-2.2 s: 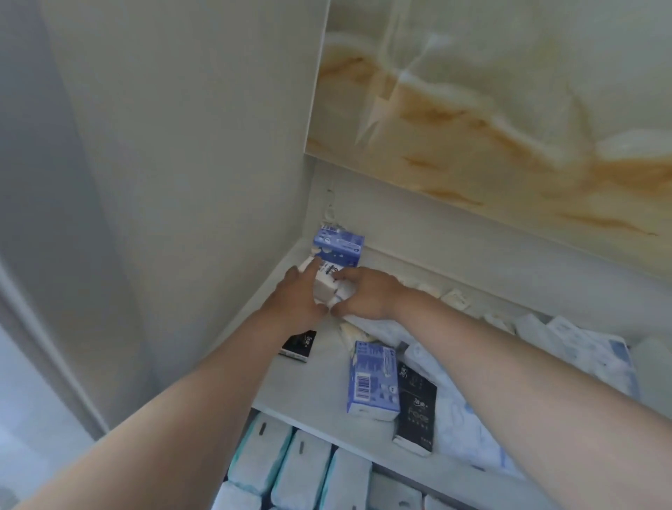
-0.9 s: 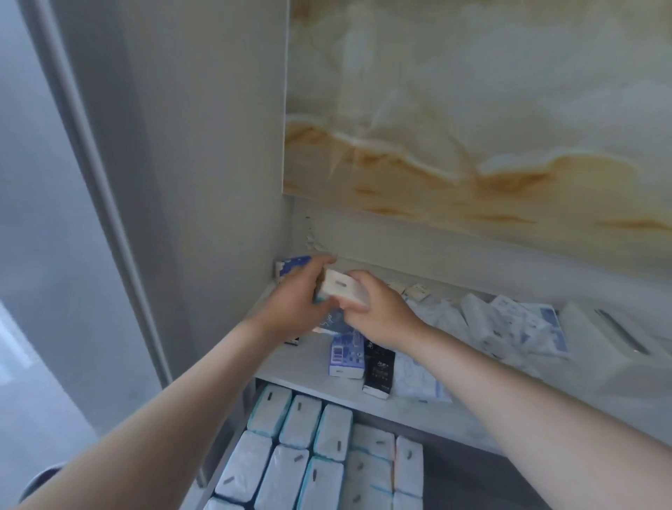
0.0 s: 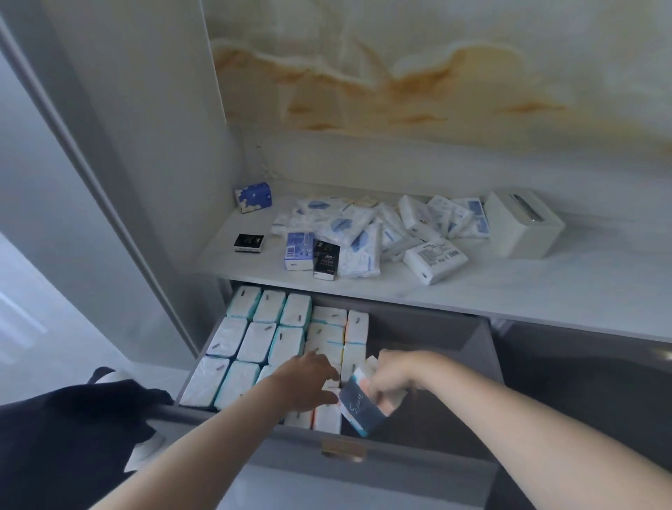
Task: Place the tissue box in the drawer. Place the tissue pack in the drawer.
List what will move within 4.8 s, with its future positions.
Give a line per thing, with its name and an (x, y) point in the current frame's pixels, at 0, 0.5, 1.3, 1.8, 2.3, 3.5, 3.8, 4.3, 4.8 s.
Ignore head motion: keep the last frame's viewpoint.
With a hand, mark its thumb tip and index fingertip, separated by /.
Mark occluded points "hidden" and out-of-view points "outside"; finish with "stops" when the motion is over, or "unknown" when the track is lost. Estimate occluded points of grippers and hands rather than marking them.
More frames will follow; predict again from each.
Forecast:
white and teal tissue pack: (366, 402) (369, 404) (353, 406) stops
bunch of flat white and blue tissue packs: (355, 240) (355, 240) (355, 240) (355, 240) (356, 241) (371, 268) (394, 308) (399, 356) (387, 344)
left hand: (339, 394)/(342, 370) (321, 410)/(347, 369) (351, 385)/(358, 358) (359, 246)/(365, 227) (342, 239)/(328, 226) (372, 266)/(373, 249) (387, 313)/(385, 287) (398, 356)/(401, 335) (370, 340)/(385, 319)
right hand: (374, 401)/(378, 383) (357, 411)/(373, 400) (363, 368)/(359, 343) (384, 246)/(391, 231) (365, 247)/(386, 227) (379, 273)/(385, 238) (406, 318)/(410, 291) (424, 355)/(419, 337) (397, 348)/(408, 322)

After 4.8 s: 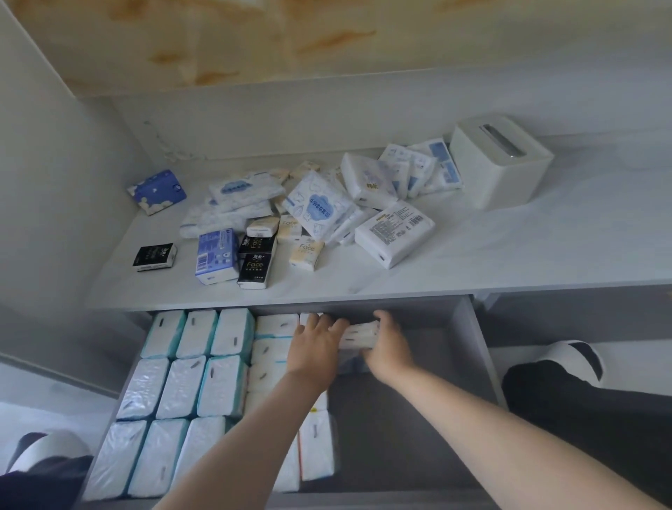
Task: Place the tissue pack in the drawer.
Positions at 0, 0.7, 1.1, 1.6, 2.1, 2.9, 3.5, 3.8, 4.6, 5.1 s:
bunch of flat white and blue tissue packs: (357, 342) (355, 332) (355, 334) (342, 344) (347, 338) stops
small black tissue pack: (254, 269) (254, 269) (254, 269) (254, 269) (251, 260) (232, 330) (172, 284) (175, 295) (245, 375) (266, 405)
small black tissue pack: (154, 257) (154, 257) (154, 257) (154, 257) (154, 257) (154, 257) (152, 253) (169, 273) (226, 326) (264, 362)
small black tissue pack: (256, 246) (256, 246) (256, 246) (256, 246) (256, 246) (256, 246) (256, 269) (258, 286) (253, 341) (304, 350)
left hand: (329, 350)/(344, 319) (325, 358)/(335, 321) (329, 340)/(339, 309) (319, 321)/(327, 301) (257, 299)/(268, 261) (237, 348)/(229, 318) (186, 297)/(177, 280) (190, 315)/(174, 295) (259, 402)/(254, 354) (267, 436)/(276, 381)
right hand: (364, 351)/(375, 314) (362, 351)/(367, 320) (368, 350)/(371, 315) (351, 318)/(350, 311) (322, 282)/(298, 250) (285, 283)/(266, 251) (266, 283)/(250, 261) (266, 291)/(248, 278) (266, 331)/(253, 331) (307, 336)/(301, 327)

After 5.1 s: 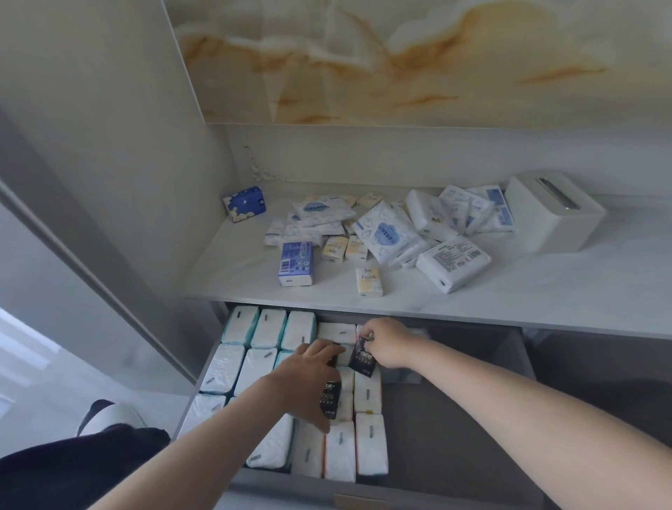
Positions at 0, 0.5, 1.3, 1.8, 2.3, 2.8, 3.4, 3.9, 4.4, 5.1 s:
bunch of flat white and blue tissue packs: (386, 233) (386, 233) (386, 233) (386, 233) (385, 227) (380, 223) (419, 302) (423, 394) (404, 378) (406, 370)
small black tissue pack: (330, 399) (331, 374) (328, 365) (322, 359) stops
small black tissue pack: (330, 361) (328, 336) (326, 329) stops
small black tissue pack: (363, 355) (351, 342) (348, 332) stops
left hand: (332, 425)/(339, 379) (329, 383)/(331, 331) (328, 379)/(345, 356) (357, 283)/(365, 267) (392, 253)/(387, 225) (358, 245)/(372, 195) (416, 318)/(409, 291) (403, 387)/(404, 373) (396, 378)/(407, 333) (385, 367)/(408, 328)
right hand: (371, 342)/(364, 335) (365, 358)/(364, 332) (375, 303)/(366, 300) (405, 256)/(396, 247) (406, 235)/(399, 228) (395, 231)/(395, 212) (434, 316)/(428, 299) (441, 392)/(438, 380) (416, 386)/(409, 365) (421, 382)/(427, 354)

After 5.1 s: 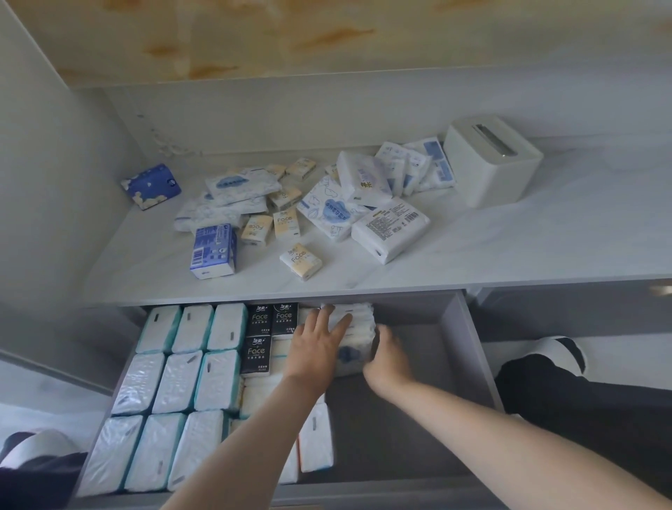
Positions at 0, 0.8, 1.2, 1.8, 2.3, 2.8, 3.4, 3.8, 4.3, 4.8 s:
bunch of flat white and blue tissue packs: (229, 198) (229, 198) (229, 198) (207, 208) (194, 190) (224, 240) (248, 407) (284, 445) (293, 442) (330, 422)
left hand: (327, 351)/(348, 306) (332, 336)/(341, 302) (248, 277)/(261, 246) (163, 245)/(166, 235) (177, 227)/(157, 191) (201, 239)/(195, 222) (245, 374)/(240, 371) (262, 427)/(251, 403) (276, 438)/(266, 395) (317, 393)/(321, 383)
right hand: (368, 360)/(374, 329) (369, 335)/(375, 309) (299, 282)/(289, 263) (223, 229)/(213, 183) (221, 190)/(203, 162) (234, 241)/(224, 206) (236, 456)/(232, 384) (282, 448)/(285, 374) (285, 445)/(312, 381) (315, 390)/(310, 359)

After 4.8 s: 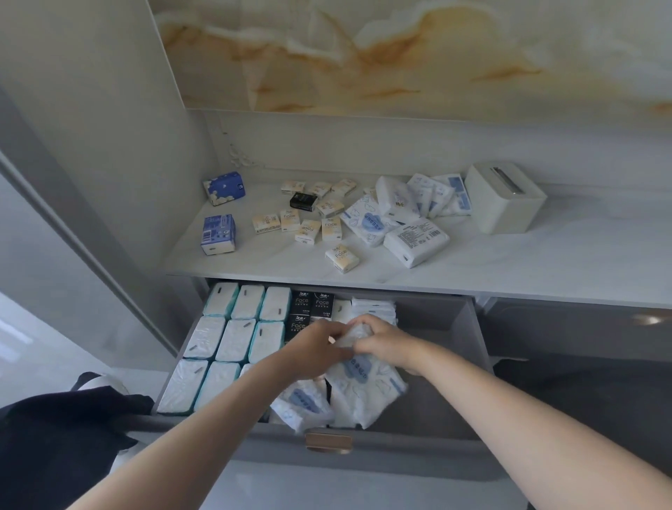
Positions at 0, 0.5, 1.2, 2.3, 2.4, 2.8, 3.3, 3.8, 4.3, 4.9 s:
bunch of flat white and blue tissue packs: (359, 379) (384, 364) (380, 354) (374, 366) (374, 363) (375, 359) (373, 361) (375, 360) (377, 349) (377, 349)
left hand: (354, 351)/(357, 345) (310, 399)/(289, 367) (351, 345)/(358, 320) (360, 362)/(369, 327) (359, 355)/(368, 323) (380, 372)/(368, 318) (369, 396)/(371, 336) (363, 353)/(373, 319) (280, 275)/(287, 245) (232, 240)/(241, 220)
right hand: (351, 350)/(346, 331) (393, 353)/(385, 353) (392, 348)/(410, 323) (377, 386)/(390, 375) (380, 387)/(389, 361) (390, 385)/(399, 378) (382, 383)/(388, 387) (403, 356)/(401, 338) (330, 268)/(321, 255) (292, 230)/(290, 196)

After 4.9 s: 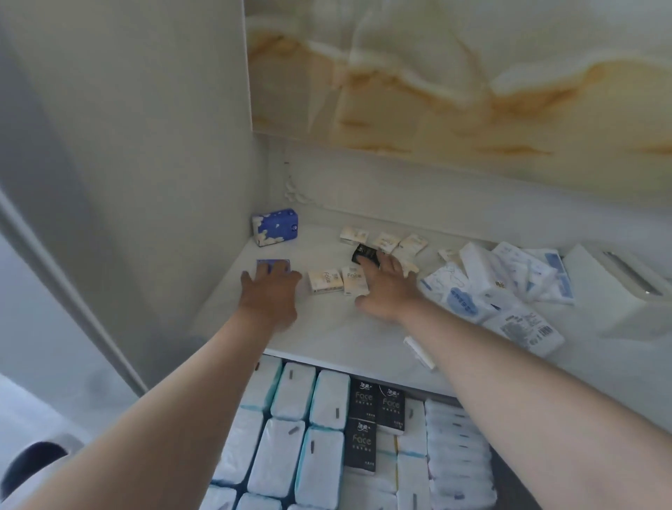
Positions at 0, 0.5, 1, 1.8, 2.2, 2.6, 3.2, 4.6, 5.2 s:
small black tissue pack: (365, 254) (359, 264) (368, 276) (388, 413) outside (423, 462) (400, 461) stops
small cream and yellow tissue pack: (326, 280) (335, 288) (337, 319) (343, 389) (366, 494) (373, 509) outside outside outside
small cream and yellow tissue pack: (353, 280) (353, 280) (352, 302) hidden hidden hidden outside outside outside
small cream and yellow tissue pack: (383, 304) (383, 304) (384, 316) (400, 457) outside outside outside outside outside
left hand: (285, 302)/(297, 275) (326, 296)/(328, 276) (333, 290)/(344, 253) (343, 412)/(350, 376) outside/(377, 471) outside/(380, 472) outside/(374, 473) outside/(370, 498) outside/(366, 480)
right hand: (361, 299)/(361, 253) (369, 278)/(357, 251) (366, 285)/(365, 265) (376, 441)/(373, 386) outside/(396, 488) (446, 478)/(419, 431) (423, 472)/(411, 461) outside outside

